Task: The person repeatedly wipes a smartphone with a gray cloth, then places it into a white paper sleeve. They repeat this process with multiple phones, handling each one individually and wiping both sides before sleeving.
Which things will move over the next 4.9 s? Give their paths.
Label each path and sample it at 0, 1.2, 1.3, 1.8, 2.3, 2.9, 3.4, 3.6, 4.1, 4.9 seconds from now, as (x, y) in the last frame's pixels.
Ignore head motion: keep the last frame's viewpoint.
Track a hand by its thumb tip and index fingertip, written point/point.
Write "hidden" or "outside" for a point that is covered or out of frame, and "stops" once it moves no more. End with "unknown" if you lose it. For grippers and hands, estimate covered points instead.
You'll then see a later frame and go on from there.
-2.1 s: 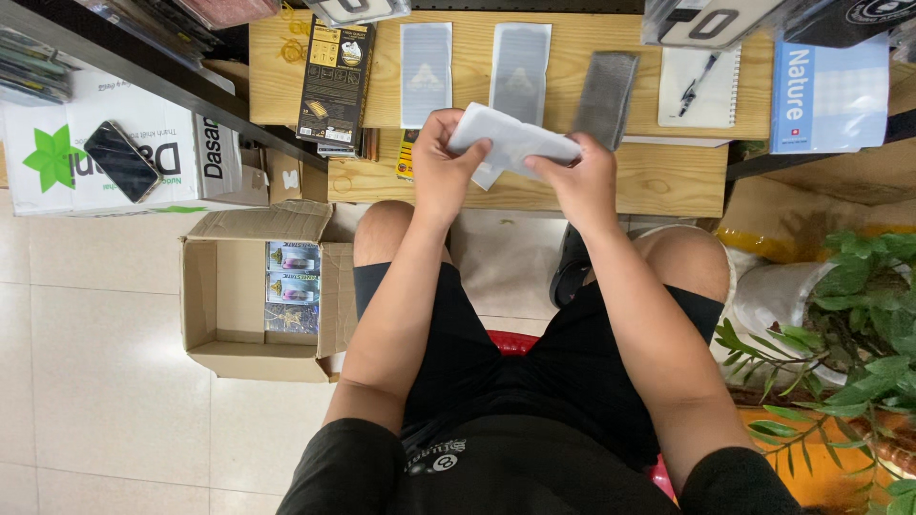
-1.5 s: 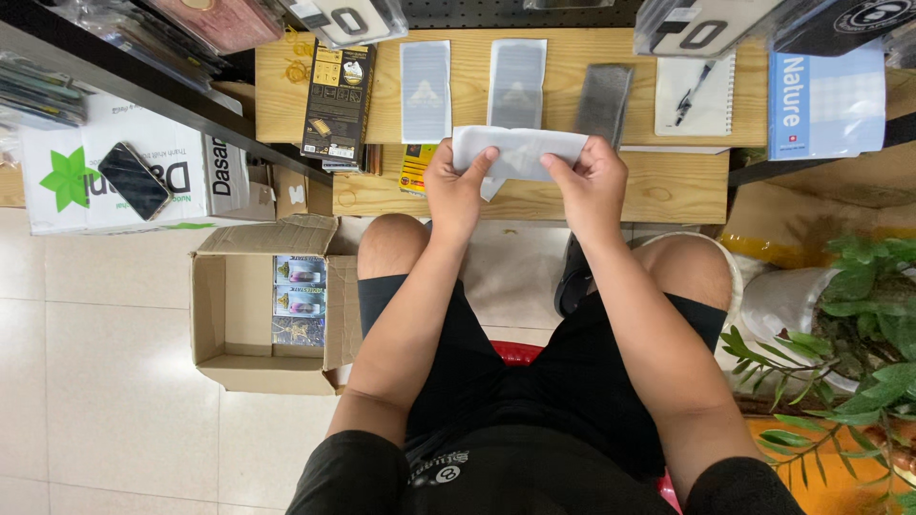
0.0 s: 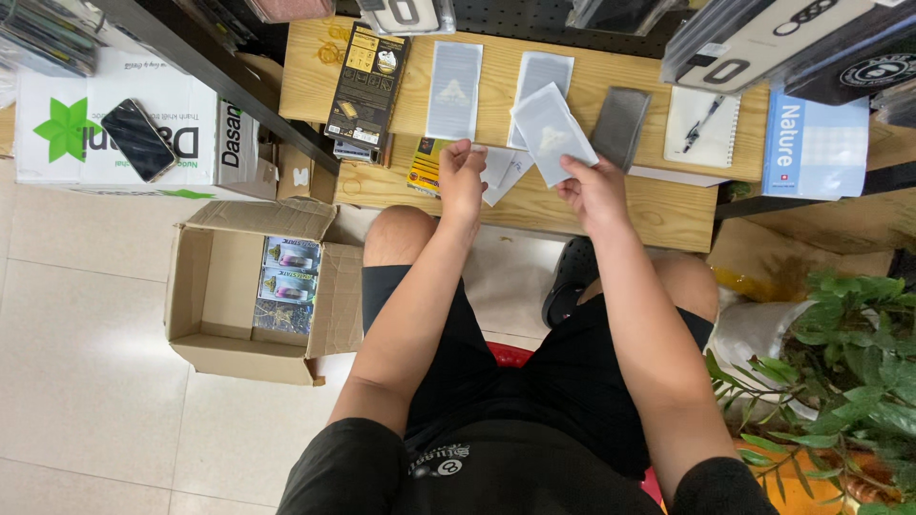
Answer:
white paper sleeve with screen protector: (554, 134) (544, 106) stops
white paper sleeve: (455, 92) (446, 108) (441, 108) (577, 168) (534, 205) (534, 194) (562, 235) (568, 244) (576, 274) (544, 282)
black screen protector with gold logo: hidden hidden hidden hidden hidden (531, 136) (580, 192) (585, 195) (632, 195) (560, 231)
left hand: (482, 151)/(469, 145) (444, 142)/(437, 150) (440, 141)/(433, 149) (549, 209)/(539, 203) (506, 161)/(565, 163) (499, 160)/(566, 183) (563, 182)/(581, 209) (574, 203)/(585, 232) (573, 255)/(602, 261) (553, 189)/(594, 224)
right hand: (557, 157)/(567, 154) (545, 149)/(564, 139) (546, 157)/(563, 147) (551, 191)/(550, 191) (521, 226)/(514, 242) (525, 234)/(522, 232) (591, 184)/(582, 182) (587, 190)/(589, 190) (706, 149)/(646, 133) (622, 168)/(568, 152)

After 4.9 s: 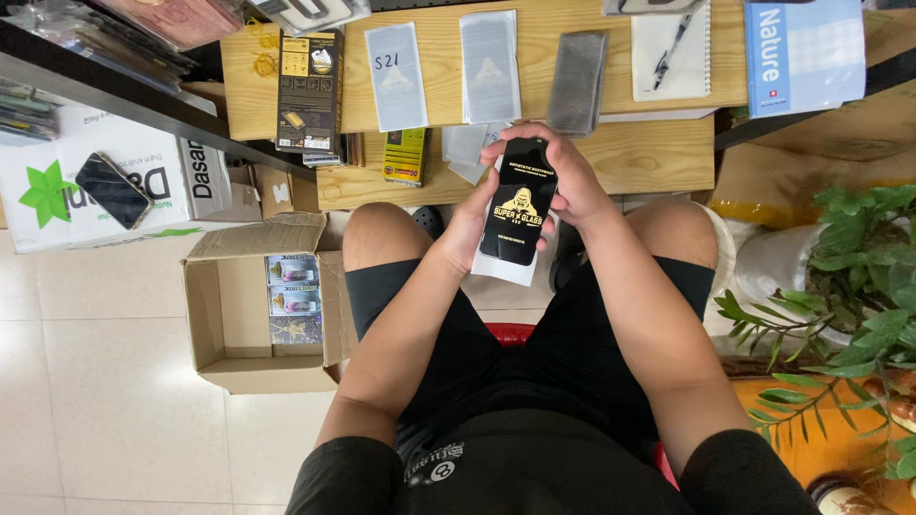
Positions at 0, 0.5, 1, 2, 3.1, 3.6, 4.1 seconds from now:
white paper sleeve: (502, 262) (481, 230) (462, 221) (487, 234) (428, 196) (438, 200) (460, 218)
black screen protector with gold logo: (518, 203) (508, 191) (463, 160) (497, 188) (450, 160) (458, 162) (485, 182)
left hand: (499, 160)/(552, 189) (481, 157)/(533, 169) (427, 137)/(489, 128) (478, 159)/(520, 154) (417, 136)/(476, 129) (415, 131)/(484, 127) (456, 141)/(501, 152)
right hand: (569, 122)/(514, 116) (543, 182)/(525, 121) (481, 252)/(454, 206) (492, 214)/(476, 150) (457, 274)/(430, 225) (468, 264)/(441, 214) (486, 238)/(460, 180)

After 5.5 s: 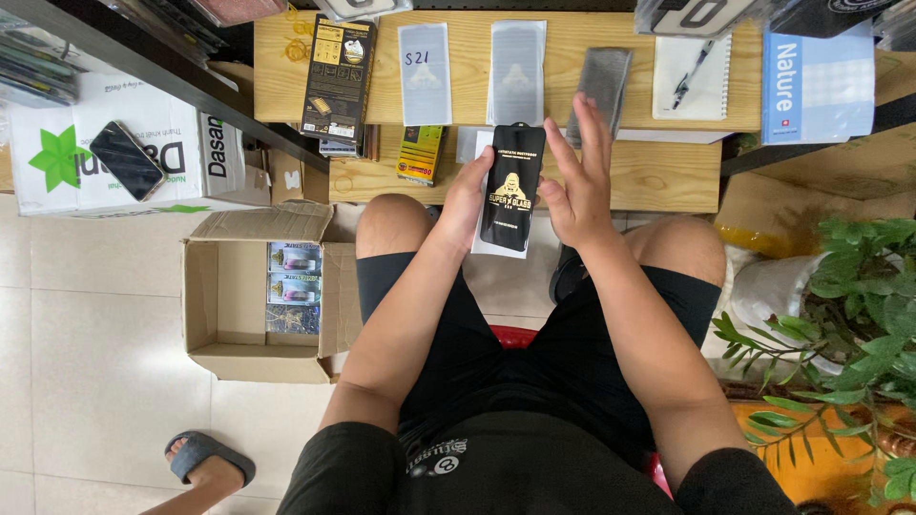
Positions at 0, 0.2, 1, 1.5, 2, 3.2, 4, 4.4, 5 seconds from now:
white paper sleeve: (487, 229) (485, 226) (456, 196) (460, 196) (475, 199) (528, 168) (509, 171) (541, 143) (530, 135)
black screen protector with gold logo: (511, 187) (506, 185) (454, 144) (458, 146) (482, 161) (547, 147) (525, 156) (563, 152) (549, 132)
left hand: (491, 147)/(515, 158) (486, 145)/(525, 155) (417, 119)/(464, 92) (417, 122)/(428, 90) (444, 130)/(461, 106) (202, 180)/(132, 161) (267, 229)/(231, 199) (497, 176)/(478, 118) (541, 134)/(550, 118)
right hand: (549, 182)/(548, 122) (543, 190)/(537, 133) (512, 247)/(493, 193) (508, 243)/(491, 190) (493, 260)/(469, 210) (528, 196)/(551, 139) (504, 201)/(522, 144) (532, 176)/(574, 118) (535, 178)/(587, 119)

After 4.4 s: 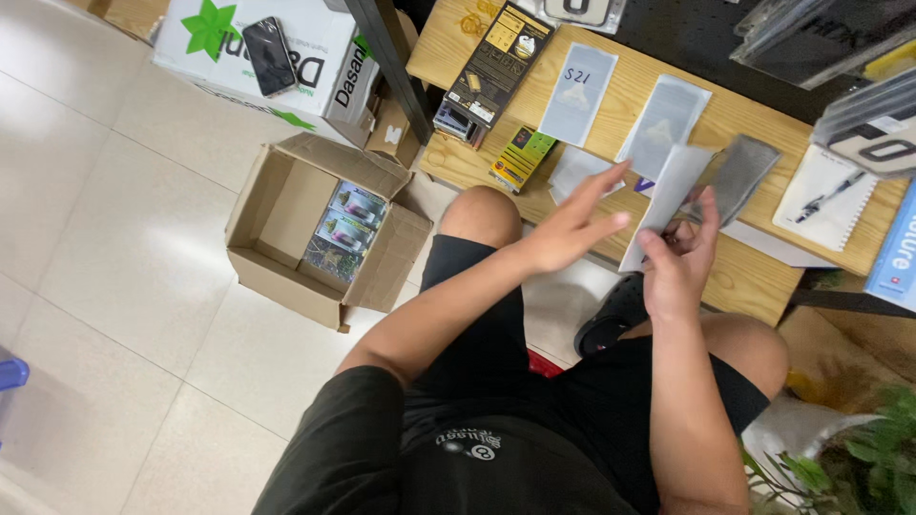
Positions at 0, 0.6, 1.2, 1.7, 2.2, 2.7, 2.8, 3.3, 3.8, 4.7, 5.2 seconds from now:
white paper sleeve: (666, 205) (660, 193) (636, 161) (659, 197) (674, 230) (672, 232) (670, 232) (671, 232) (656, 189) (649, 214) (632, 262)
black screen protector with gold logo: (684, 222) (680, 198) (660, 178) (698, 193) (686, 233) (703, 227) (701, 227) (691, 228) (754, 240) (743, 226) (675, 237)
left hand: (627, 219)/(629, 159) (686, 199)/(691, 187) (655, 168)/(662, 162) (663, 253)/(680, 197) (665, 292)/(701, 218) (664, 294)/(701, 214) (664, 290)/(702, 211) (673, 286)/(706, 208) (646, 173)/(678, 185) (648, 191)/(669, 207) (668, 195)/(710, 242)
right hand: (645, 231)/(708, 195) (640, 233)/(715, 201) (628, 249)/(632, 209) (696, 248)/(682, 205) (768, 242)/(760, 185) (751, 224)/(754, 177) (728, 226)/(753, 174) (709, 222)/(738, 180) (837, 228)/(792, 176) (813, 226)/(809, 182) (746, 210)/(733, 177)

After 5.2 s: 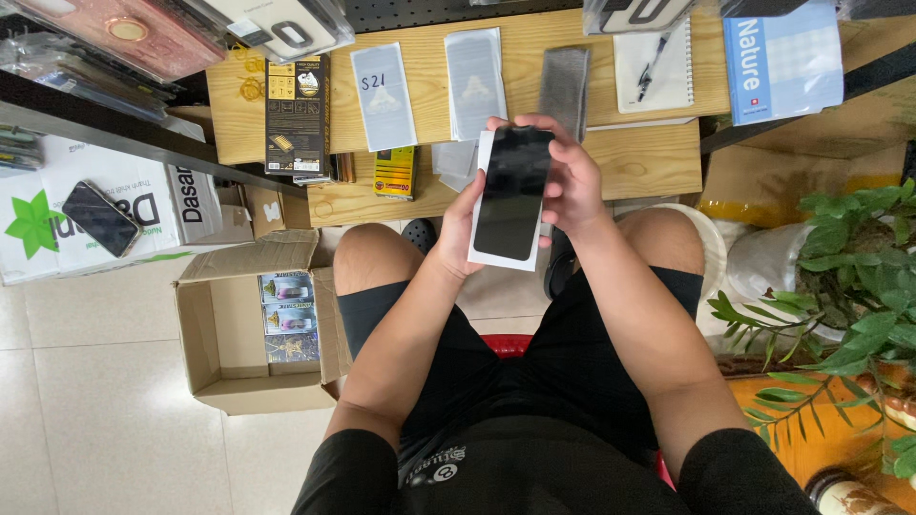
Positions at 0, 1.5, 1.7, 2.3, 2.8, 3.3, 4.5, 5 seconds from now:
white paper sleeve: (491, 236) (457, 156) (455, 150) (455, 151) (411, 132) (438, 147) (431, 142) (415, 137)
black screen protector with gold logo: (514, 193) (483, 198) (480, 192) (480, 196) (451, 154) (462, 171) (466, 159) (456, 156)
gray cloth: (564, 90) (491, 157) (500, 158) (503, 161) (477, 210) (499, 173) (459, 205) (456, 230)
left hand: (482, 162)/(546, 179) (469, 159)/(494, 149) (466, 154)/(490, 149) (459, 160)/(494, 154) (417, 152)/(474, 147) (443, 156)/(491, 149) (442, 153)/(476, 150) (430, 158)/(474, 150)
right hand: (556, 136)/(529, 111) (482, 166)/(465, 153) (508, 162)/(488, 146) (479, 177)/(461, 159) (460, 227)/(436, 212) (513, 142)/(525, 149) (468, 197)/(469, 185) (462, 213)/(459, 210)

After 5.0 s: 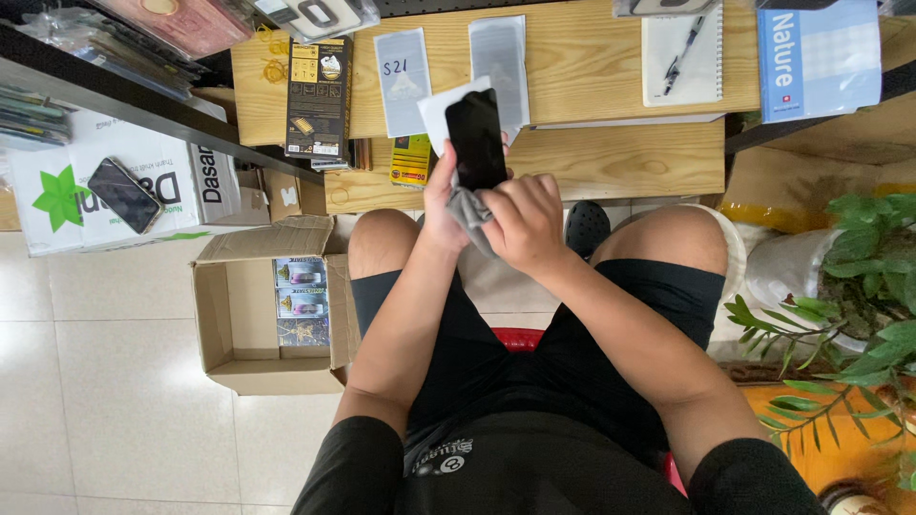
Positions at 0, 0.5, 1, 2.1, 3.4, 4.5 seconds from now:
white paper sleeve: (437, 123) (493, 148) (465, 144) (504, 169) (455, 153) (473, 141)
black screen protector with gold logo: (477, 145) (521, 178) (501, 176) (569, 146) (493, 164) (504, 161)
gray cloth: (474, 217) (582, 117) (594, 70) (602, 48) (600, 73) (553, 137)
left hand: (450, 145)/(495, 139) (494, 162)/(532, 149) (465, 152)/(526, 139) (487, 147)/(525, 139) (453, 143)/(528, 150) (480, 145)/(487, 147)
right hand: (481, 201)/(478, 197) (600, 91)/(604, 103) (591, 76)/(643, 32) (624, 99)/(587, 69) (592, 99)/(633, 71) (556, 116)/(556, 103)

